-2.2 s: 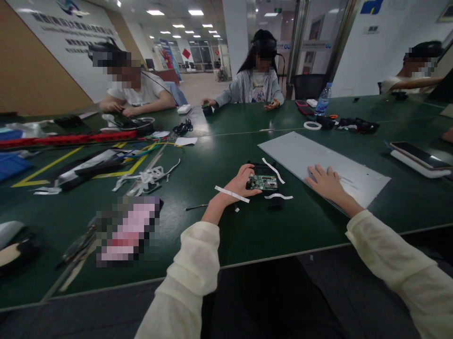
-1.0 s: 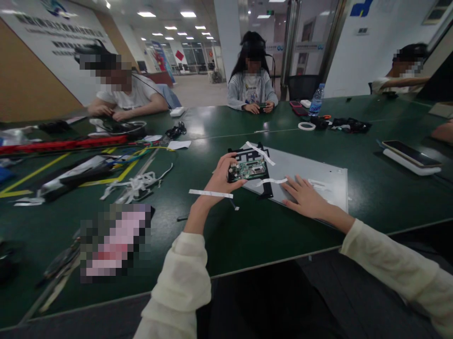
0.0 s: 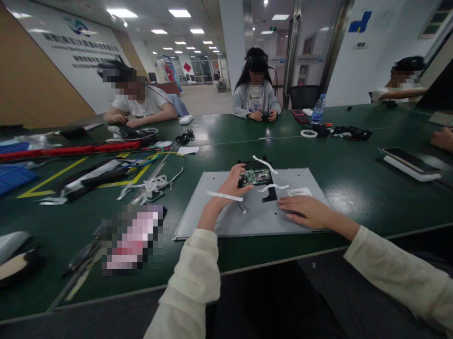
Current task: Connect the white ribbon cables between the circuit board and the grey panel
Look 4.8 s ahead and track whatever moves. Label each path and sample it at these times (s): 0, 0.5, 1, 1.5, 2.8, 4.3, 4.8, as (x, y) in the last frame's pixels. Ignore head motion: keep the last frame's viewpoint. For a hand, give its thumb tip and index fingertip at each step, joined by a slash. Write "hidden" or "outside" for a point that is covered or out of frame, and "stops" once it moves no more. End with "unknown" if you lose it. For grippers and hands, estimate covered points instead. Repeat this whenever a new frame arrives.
green circuit board in black bracket with attached cables: (256, 176) (258, 184) (261, 187) stops
loose white ribbon cable strip: (224, 196) (229, 199) (233, 200) (224, 205) (165, 257) (248, 192) (250, 193)
left hand: (252, 187)/(248, 175) (255, 194)/(252, 183) (258, 198)/(255, 187) (248, 203)/(242, 178) (197, 225)/(197, 221) (258, 183)/(261, 181) (257, 180)/(261, 175)
right hand: (290, 219)/(278, 208) (300, 207)/(290, 192) unknown

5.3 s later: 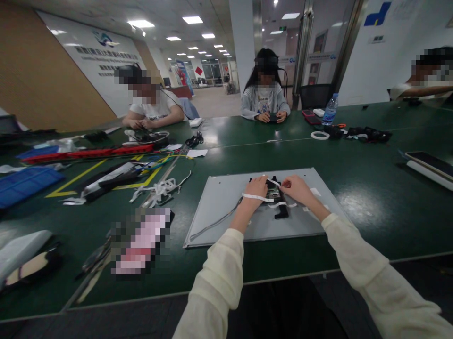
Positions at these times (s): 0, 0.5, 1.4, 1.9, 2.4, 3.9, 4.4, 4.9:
right hand: (281, 187)/(282, 188) (281, 188)/(279, 184) (280, 178)/(281, 177) (285, 184)/(282, 182) (282, 175)/(281, 175) (285, 188)/(283, 184) (290, 191)/(289, 186) (291, 191)/(287, 184)

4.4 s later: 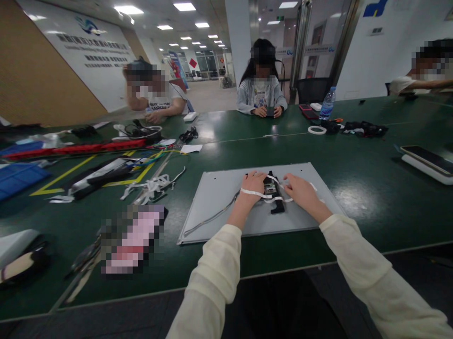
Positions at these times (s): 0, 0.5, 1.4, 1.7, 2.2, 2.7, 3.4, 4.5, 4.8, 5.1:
loose white ribbon cable strip: (256, 193) (255, 194) (251, 196) (252, 197) (251, 198) (258, 213) (254, 223) (257, 228) (249, 229) (257, 227)
left hand: (261, 182)/(267, 176) (263, 185)/(272, 178) (259, 180)/(270, 176) (269, 182)/(278, 178) (279, 191)/(274, 198) (273, 200)/(270, 206) (261, 203)/(259, 205) (277, 209)/(272, 217) (279, 209)/(272, 218) (270, 210)/(266, 216)
right hand: (286, 187)/(284, 181) (286, 187)/(283, 180) (280, 198)/(283, 199) (281, 197)/(284, 199) (282, 191)/(283, 192) (284, 198)/(280, 190) (295, 199)/(293, 191) (268, 247)/(261, 229) (268, 245)/(256, 236) (270, 238)/(260, 234)

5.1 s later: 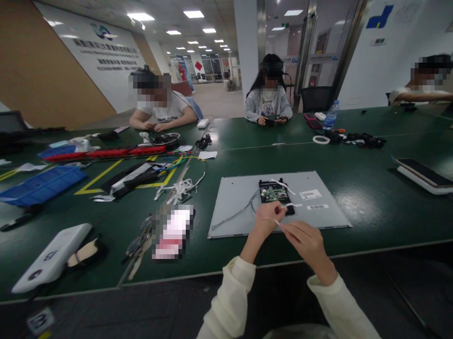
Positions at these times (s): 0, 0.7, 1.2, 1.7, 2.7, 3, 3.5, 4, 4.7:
loose white ribbon cable strip: (277, 222) (266, 188) (250, 193) (250, 190) (255, 193) (256, 196) (257, 196) (258, 192) (253, 190)
left hand: (284, 210)/(280, 215) (246, 211)/(247, 200) (245, 214)/(252, 201) (247, 212)/(249, 194) (250, 199)/(248, 188) (250, 196)/(247, 183) (249, 194)/(247, 182) (243, 188)/(242, 179) (248, 191)/(247, 202)
right hand: (287, 231)/(280, 227) (270, 195)/(267, 193) (257, 206)/(255, 207) (257, 207)/(255, 208) (253, 231)/(251, 210) (255, 232)/(252, 214) (256, 231)/(253, 217) (257, 231)/(253, 218) (255, 237)/(250, 221)

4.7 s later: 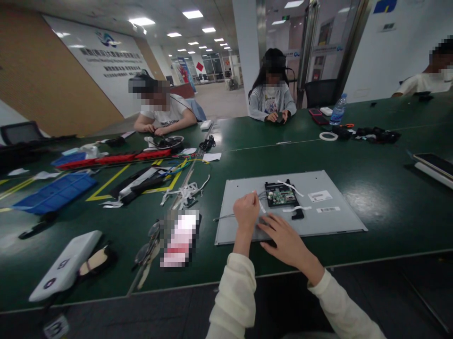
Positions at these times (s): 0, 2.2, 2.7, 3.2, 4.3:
large grey panel: (285, 206) (285, 206) (285, 206) (285, 206) (296, 202)
left hand: (255, 193)/(255, 204) (265, 199)/(265, 205) (265, 200)/(265, 206) (267, 199)/(266, 205) (263, 198)/(262, 204)

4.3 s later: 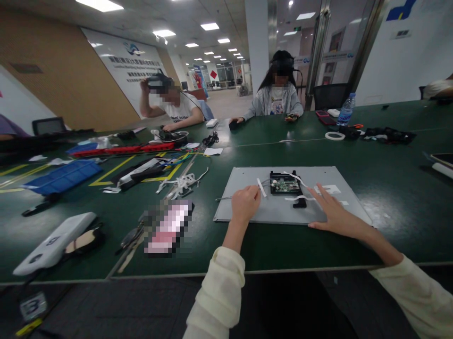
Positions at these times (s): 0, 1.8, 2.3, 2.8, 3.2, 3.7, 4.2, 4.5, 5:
large grey panel: (290, 194) (348, 166) stops
left hand: (256, 190)/(255, 197) (268, 189)/(265, 200) (275, 186)/(270, 195) (276, 187)/(272, 196) (264, 176)/(261, 184) (281, 187)/(279, 175) (285, 196)/(281, 180) (286, 198)/(281, 180) (283, 198)/(277, 178)

